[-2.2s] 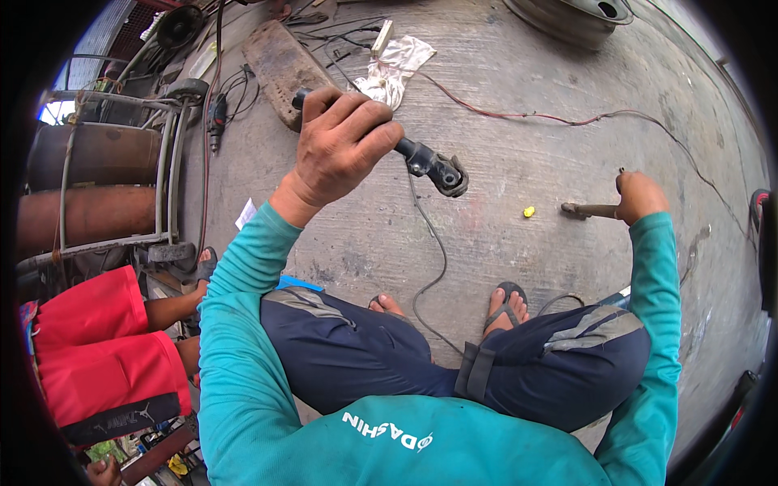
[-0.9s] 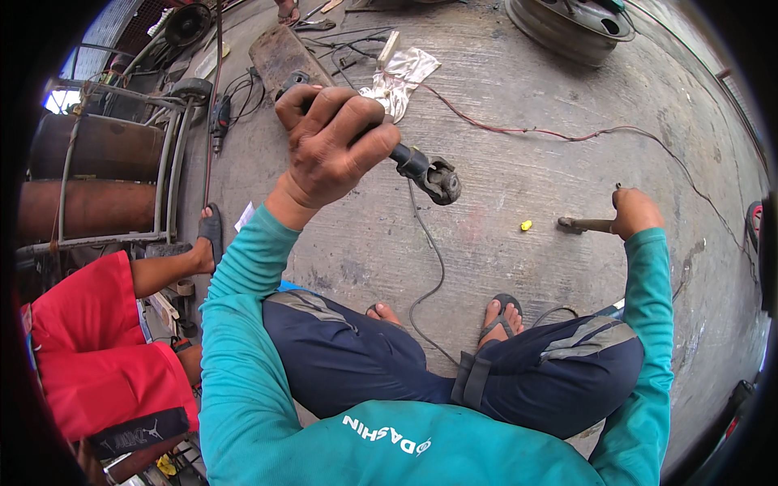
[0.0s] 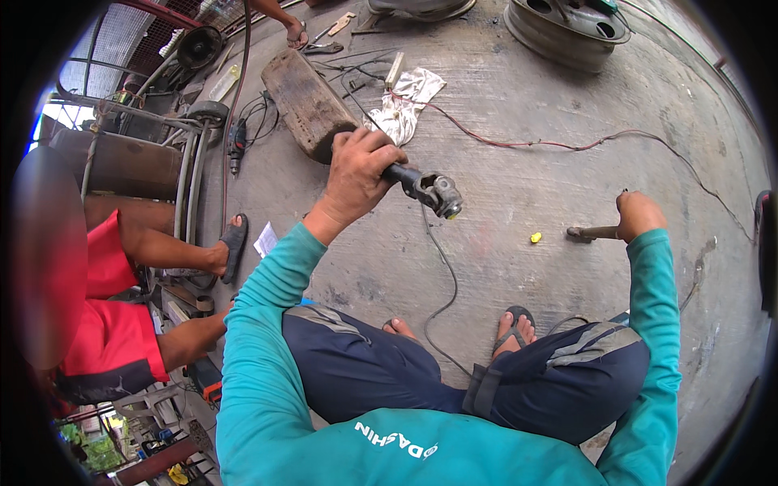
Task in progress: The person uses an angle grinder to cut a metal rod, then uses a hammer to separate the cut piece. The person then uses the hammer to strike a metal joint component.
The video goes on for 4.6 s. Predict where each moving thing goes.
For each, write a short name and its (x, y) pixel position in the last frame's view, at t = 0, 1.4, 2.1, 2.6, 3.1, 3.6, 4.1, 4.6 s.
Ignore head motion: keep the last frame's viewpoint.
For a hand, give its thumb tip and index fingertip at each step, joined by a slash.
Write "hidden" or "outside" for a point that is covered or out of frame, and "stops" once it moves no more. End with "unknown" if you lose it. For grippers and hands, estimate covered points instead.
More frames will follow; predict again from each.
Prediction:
black steering shaft with universal joint: (391, 170) (444, 233) (496, 214) (495, 230) stops
small yellow scrap: (535, 237) (535, 237) (535, 237) (535, 237) (530, 240) (525, 242) (408, 179) (272, 125)
left hand: (400, 170)/(398, 162) (454, 243)/(450, 236) (507, 218)/(498, 219) (506, 237)/(503, 231) (533, 239)/(536, 236) (539, 233)/(524, 245) (382, 92)/(382, 123) (268, 95)/(272, 124)

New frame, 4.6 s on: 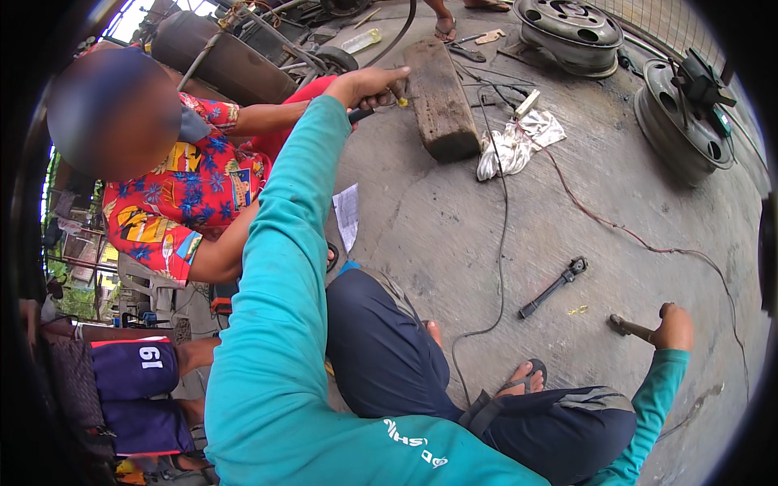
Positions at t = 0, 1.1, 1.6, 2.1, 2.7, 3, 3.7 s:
small yellow scrap: (402, 102) hidden (461, 186) stops
stained white rag: (517, 145) (517, 145) (522, 137) (523, 137) (532, 139) (527, 148) (522, 151)
left hand: (408, 71)/(399, 98) (494, 186)/(493, 152) (521, 175)/(512, 159) (527, 166)/(529, 161) (519, 169)/(517, 170) (541, 190)/(531, 186) (564, 274)/(555, 272)
right hand: (657, 336)/(665, 319) (648, 351)/(662, 333) (649, 361)/(665, 344) (657, 347)/(674, 328) (654, 344)/(669, 324) (654, 340)/(669, 322) (652, 337)/(664, 323)

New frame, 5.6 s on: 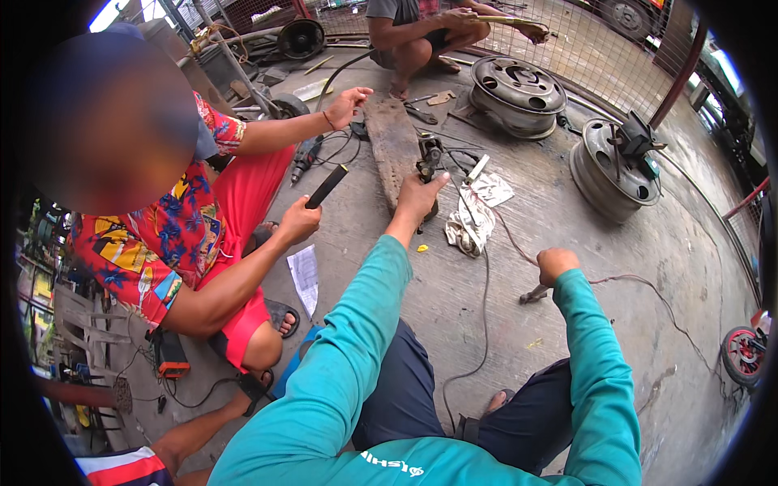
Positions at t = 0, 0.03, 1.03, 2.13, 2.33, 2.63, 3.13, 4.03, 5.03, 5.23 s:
black steering shaft with universal joint: (427, 174) (428, 173) (447, 170) (455, 183) (453, 185) (454, 185) (444, 183) (452, 178) hidden hidden
ball-peen hammer: (541, 288) (542, 287) (547, 285) (567, 200) (579, 199) (586, 200) (573, 208) (608, 231) (608, 303) (617, 307)
left hand: (450, 174)/(440, 186) (450, 173)/(441, 185) (464, 177)/(452, 187) (469, 194)/(453, 193) (467, 196)/(454, 190) (464, 191)/(454, 186) (451, 190)/(440, 184) (451, 176)/(449, 173) (513, 265)/(515, 258) (518, 270)/(518, 262)
right hand: (548, 273)/(547, 270) (549, 273)/(548, 269) (556, 279)/(558, 271) (560, 221)/(558, 224) (569, 217)/(570, 222) (564, 215)/(563, 223) (562, 221)/(563, 234) (588, 224)/(588, 233) (604, 292)/(602, 289) (615, 296)/(613, 295)

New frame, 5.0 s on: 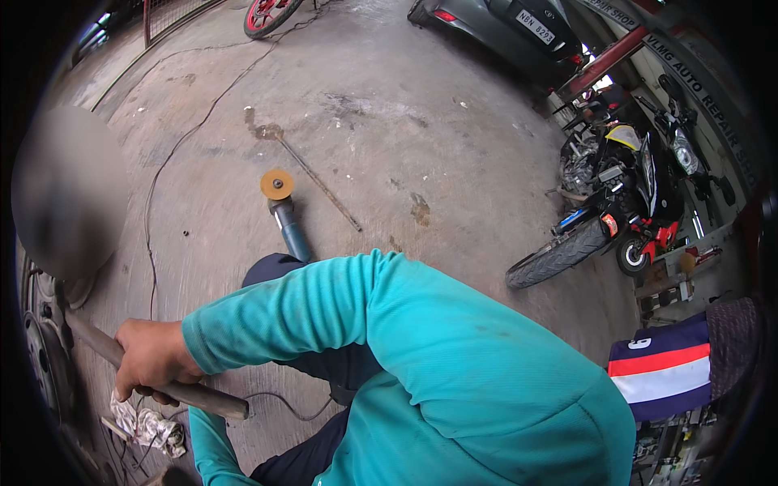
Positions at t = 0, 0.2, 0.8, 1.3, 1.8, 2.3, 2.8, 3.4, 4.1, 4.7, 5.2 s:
black steering shaft with universal joint: hidden hidden hidden hidden (155, 364) (166, 438) (172, 438) (147, 459) (143, 452) stops
ball-peen hammer: (134, 364) (131, 352) (130, 359) (134, 344) (126, 333) (111, 366) (109, 363) (121, 408) (125, 401) (122, 379) (132, 358)
left hand: (175, 365)/(169, 363) (177, 359)/(171, 358) (179, 357)/(172, 352) (185, 341)/(177, 330) (171, 353)/(169, 370) (157, 418)/(167, 428) (163, 424)/(166, 425) (152, 444)/(164, 451) (147, 439)/(140, 444) (143, 439)/(135, 441) (139, 441)/(134, 442)
right hand: (126, 395)/(128, 374) (122, 380)/(125, 360) (124, 387)/(127, 371) (127, 377)/(130, 353) (106, 348)/(121, 347) (114, 398)/(114, 379) (121, 393)/(121, 376) (151, 422)/(141, 407) (153, 416)/(146, 395) (153, 390)/(142, 374) (153, 363)/(161, 334)

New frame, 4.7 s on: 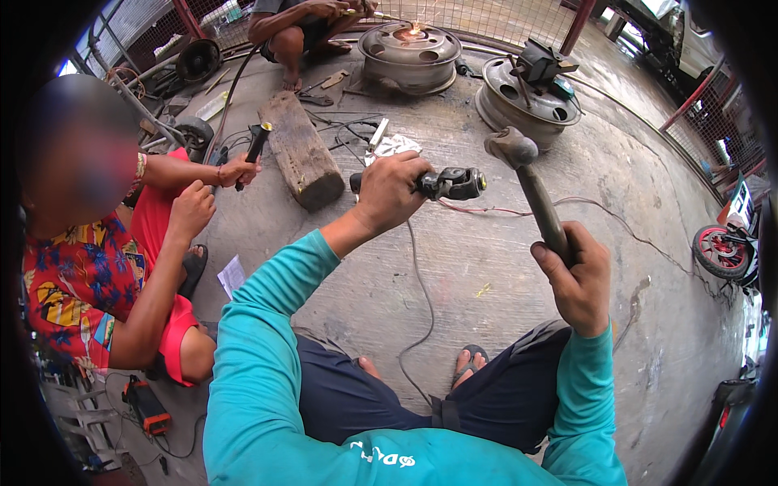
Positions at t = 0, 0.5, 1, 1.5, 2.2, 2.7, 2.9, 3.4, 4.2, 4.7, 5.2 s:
black steering shaft with universal joint: (417, 183) (412, 181) (400, 171) (353, 263) (361, 284) (366, 282) (369, 283) (365, 286) (372, 272) (359, 257) (365, 261)
ball-peen hammer: (543, 213) (535, 217) (520, 233) (507, 271) (464, 327) (463, 328) (462, 322) (452, 311) (477, 272) (483, 254) (466, 258)
left hand: (430, 189)/(428, 177) (423, 179)/(423, 172) (409, 160)/(413, 163) (357, 269)/(358, 262) (362, 291)/(365, 280) (369, 295)/(368, 283) (371, 294)/(367, 282) (373, 294)/(370, 282) (385, 284)/(377, 281) (378, 269)/(370, 266) (387, 274)/(372, 273)
right hand: (537, 249)/(546, 238) (537, 244)/(554, 256) (525, 256)/(545, 265) (504, 284)/(506, 288) (458, 332)/(461, 341) (454, 334)/(457, 340) (457, 324)/(458, 336) (447, 313)/(449, 326) (464, 288)/(464, 292) (469, 279)/(463, 280) (456, 279)/(457, 279)

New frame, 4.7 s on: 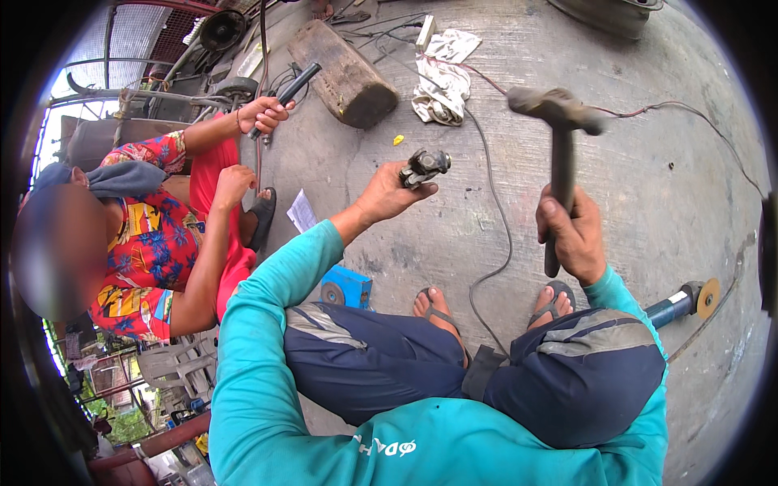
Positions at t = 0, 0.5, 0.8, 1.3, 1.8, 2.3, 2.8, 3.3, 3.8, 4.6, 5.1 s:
black steering shaft with universal joint: (411, 176) (412, 183) (411, 185) (416, 189) (418, 188) (416, 190) (414, 175) (418, 171) (423, 181) stops
ball-peen hammer: (562, 170) (537, 174) (517, 196) (520, 197) (532, 210) (541, 203) (543, 184) (503, 96) (462, 195) (449, 195) (449, 192)
left hand: (435, 190)/(427, 186) (441, 196)/(422, 196) (441, 193)/(423, 193) (448, 201)/(427, 198) (448, 200)/(427, 199) (446, 188)/(426, 191) (439, 169)/(424, 180) (436, 162)/(439, 164) (437, 178)/(440, 171) (438, 184)/(440, 177) (433, 184)/(435, 177)
right hand: (542, 205)/(536, 206) (523, 205)/(527, 203) (513, 218)/(522, 223) (519, 219)/(522, 226) (526, 227)/(529, 232) (532, 221)/(537, 217) (538, 206)/(545, 207) (498, 134)/(509, 131) (451, 213)/(469, 214) (444, 213)/(466, 213) (440, 211)/(464, 210)

